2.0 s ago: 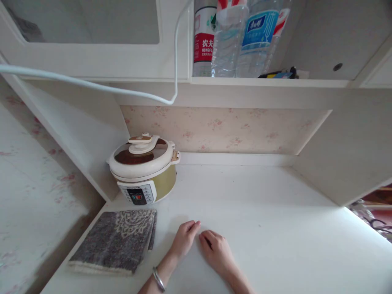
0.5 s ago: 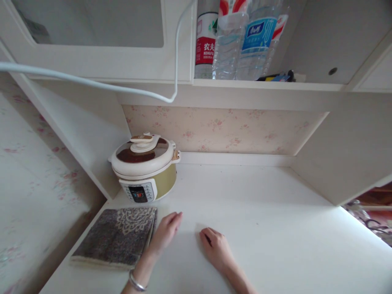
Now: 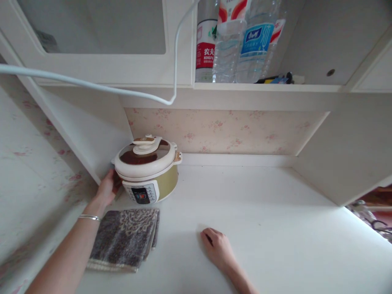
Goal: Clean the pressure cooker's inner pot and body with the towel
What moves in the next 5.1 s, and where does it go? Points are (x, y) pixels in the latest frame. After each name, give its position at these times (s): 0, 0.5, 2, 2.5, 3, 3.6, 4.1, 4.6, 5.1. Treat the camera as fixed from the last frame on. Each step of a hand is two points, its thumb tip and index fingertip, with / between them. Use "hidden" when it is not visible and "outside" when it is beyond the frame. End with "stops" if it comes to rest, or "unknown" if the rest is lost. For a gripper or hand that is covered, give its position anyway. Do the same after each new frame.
gold and white pressure cooker body: (150, 182) hidden (207, 179) (211, 179) stops
round white-rimmed cooker lid: (145, 156) hidden (209, 154) (208, 154) (209, 153) (234, 145) (287, 167) (276, 182) (261, 178)
right hand: (204, 233)/(203, 242) (202, 231)/(202, 239) (201, 141)/(203, 137) (199, 141)/(203, 140) (195, 138)/(202, 137) (226, 123)/(236, 122) (299, 158)/(276, 159) (275, 179)/(264, 176) (262, 185)/(260, 182)

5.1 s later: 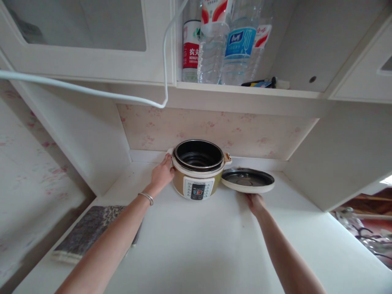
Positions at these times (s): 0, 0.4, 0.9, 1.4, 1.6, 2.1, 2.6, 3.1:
round white-rimmed cooker lid: (248, 180) (251, 184) (253, 188) stops
gold inner pot with black lining: (198, 155) (198, 155) (198, 155) (201, 155) (201, 153) (181, 149) (152, 144) (117, 188)
left hand: (172, 168)/(172, 154) (173, 169)/(174, 155) (179, 151)/(177, 156) (183, 155)/(181, 152) (184, 152)/(182, 149) unknown
right hand: (249, 187)/(247, 184) (248, 194)/(249, 191) (252, 211)/(252, 206) (248, 221)/(245, 218) (247, 225)/(244, 222) (246, 225)/(243, 221) (132, 263)/(126, 255) (120, 274)/(115, 251)

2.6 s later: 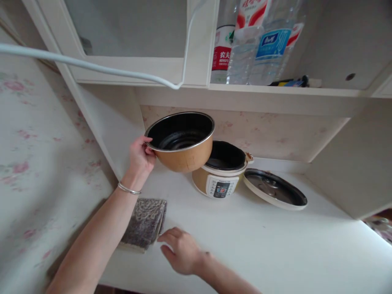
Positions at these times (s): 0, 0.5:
gold inner pot with black lining: (181, 141) (149, 181)
left hand: (151, 140)/(146, 142) (121, 178)/(111, 182)
right hand: (164, 249)/(158, 242) (153, 258)/(147, 238)

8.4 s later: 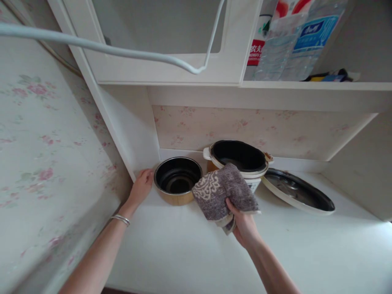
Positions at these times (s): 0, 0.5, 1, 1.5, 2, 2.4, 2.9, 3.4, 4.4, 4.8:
gray patterned towel: (224, 195) (214, 196) (200, 190) stops
left hand: (153, 174)/(155, 170) (158, 185)/(161, 182) (172, 192)/(171, 187) (169, 185)/(170, 185) (168, 184)/(169, 176) (178, 193)/(180, 186) (171, 187)/(171, 183) (166, 183)/(167, 178) (163, 184)/(163, 179) (167, 186)/(166, 182)
right hand: (227, 198)/(230, 188) (211, 206)/(207, 199) (196, 199)/(194, 197) (198, 191)/(197, 190) (198, 189)/(197, 186) stops

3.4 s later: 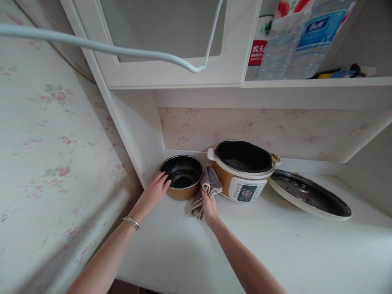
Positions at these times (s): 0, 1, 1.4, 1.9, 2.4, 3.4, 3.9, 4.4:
gray patterned towel: (207, 189) (207, 188) (207, 190) (208, 190) (205, 191) (194, 220) (235, 229) (240, 140)
left hand: (170, 182)/(172, 177) (168, 183)/(168, 178) (171, 185)/(171, 181) (183, 200)/(185, 190) (172, 184)/(171, 179) (179, 199)/(179, 194) (228, 208)/(236, 219) (243, 132)/(238, 131)
right hand: (203, 189)/(202, 186) (203, 188)/(202, 186) (202, 188)/(202, 186) (202, 191)/(202, 186) (198, 191)/(197, 188) (191, 210)/(189, 204) (236, 210)/(222, 209) (282, 226)/(269, 232)

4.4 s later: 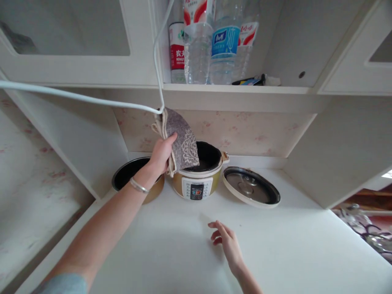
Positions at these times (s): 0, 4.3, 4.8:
gray patterned towel: (178, 141) (208, 150) (206, 162)
left hand: (177, 133)/(179, 133) (212, 148)/(214, 148) (195, 168)/(200, 170)
right hand: (217, 221)/(209, 228) (210, 225)/(211, 240) (210, 225)/(211, 240)

